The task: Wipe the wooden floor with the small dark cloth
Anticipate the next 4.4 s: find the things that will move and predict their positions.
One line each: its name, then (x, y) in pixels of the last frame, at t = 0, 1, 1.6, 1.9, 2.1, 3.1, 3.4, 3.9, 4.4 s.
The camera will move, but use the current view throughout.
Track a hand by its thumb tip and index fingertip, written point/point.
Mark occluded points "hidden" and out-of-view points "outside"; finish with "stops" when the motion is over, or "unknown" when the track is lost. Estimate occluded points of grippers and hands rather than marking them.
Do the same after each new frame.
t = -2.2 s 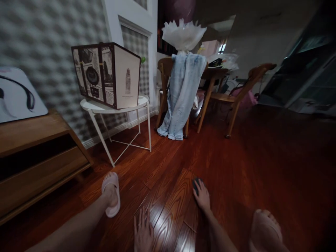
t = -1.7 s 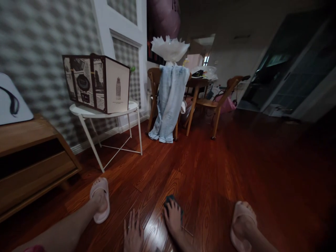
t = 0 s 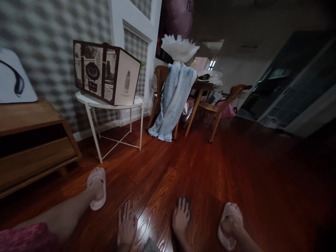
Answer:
small dark teal cloth: (183, 206) (167, 205) (210, 213) (169, 196) (148, 197) (150, 202) (168, 194) (184, 206) (172, 193)
right hand: (174, 208)/(174, 198) (163, 211)/(163, 199) (200, 210)/(203, 201) (164, 199)/(167, 190) (144, 203)/(144, 192) (145, 210)/(146, 198) (167, 201)/(165, 192) (178, 205)/(180, 195) (170, 200)/(169, 190)

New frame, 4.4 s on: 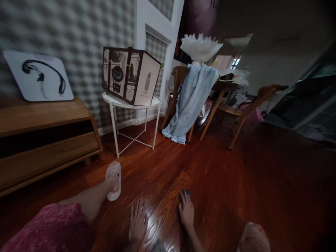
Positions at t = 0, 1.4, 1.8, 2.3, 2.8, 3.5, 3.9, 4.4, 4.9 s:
small dark teal cloth: (184, 198) (198, 215) (163, 203) (208, 220) (168, 205) (172, 207) (197, 203) (179, 209) (204, 209)
right hand: (181, 205)/(180, 195) (191, 212)/(195, 204) (160, 211)/(157, 199) (202, 215)/(206, 208) (167, 216)/(163, 204) (167, 214)/(168, 201) (194, 209)/(193, 199) (173, 212)/(175, 201) (198, 209)/(200, 201)

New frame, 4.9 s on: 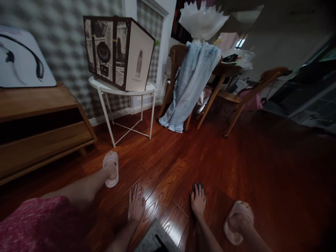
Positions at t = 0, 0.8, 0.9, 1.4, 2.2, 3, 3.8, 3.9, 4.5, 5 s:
small dark teal cloth: (198, 191) (205, 194) (205, 199) (163, 190) (157, 193) (165, 191) (173, 191) (163, 191) (202, 201) (168, 190)
right hand: (193, 192)/(195, 185) (198, 193)/(201, 186) (199, 196)/(203, 189) (161, 199)/(158, 188) (152, 202)/(151, 191) (161, 197)/(162, 187) (167, 196)/(169, 187) (160, 199)/(160, 188) (196, 197)/(200, 191) (167, 199)/(163, 189)

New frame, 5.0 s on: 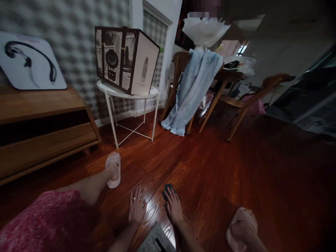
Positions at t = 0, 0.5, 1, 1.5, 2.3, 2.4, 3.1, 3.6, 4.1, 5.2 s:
small dark teal cloth: (169, 193) (208, 213) (159, 187) (206, 205) (179, 188) (196, 195) (199, 213) (197, 214) (192, 215) (164, 208)
left hand: (143, 200)/(144, 187) (143, 200)/(144, 188) (143, 200)/(144, 187) (142, 201)/(144, 188) (143, 200)/(145, 187) (143, 200)/(145, 187) (143, 199)/(144, 187) (145, 201)/(144, 191) (143, 207)/(144, 192) (167, 219)/(170, 204)
right hand: (168, 202)/(164, 192) (202, 206)/(207, 199) (158, 194)/(155, 185) (201, 202)/(205, 196) (177, 194)/(176, 185) (190, 197)/(191, 189) (192, 211)/(196, 203) (191, 214)/(193, 203) (183, 214)/(188, 204) (176, 219)/(183, 210)

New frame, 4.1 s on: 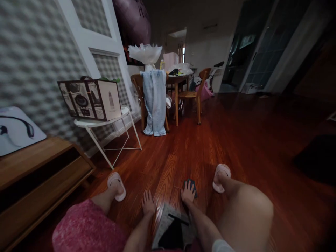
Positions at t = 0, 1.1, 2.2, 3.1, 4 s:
small dark teal cloth: (190, 188) (168, 194) (143, 189) (137, 189) (137, 187)
left hand: (152, 202)/(149, 192) (173, 200)/(172, 189) (154, 193)/(151, 186) (149, 190)/(146, 184) (154, 189)/(151, 185)
right hand: (183, 191)/(185, 182) (180, 197)/(183, 189) unknown

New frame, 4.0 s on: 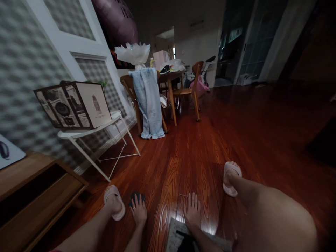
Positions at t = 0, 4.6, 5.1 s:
small dark teal cloth: (137, 201) (172, 189) (201, 183)
right hand: (185, 205)/(189, 195) (169, 196)/(167, 187) (193, 184)/(195, 177)

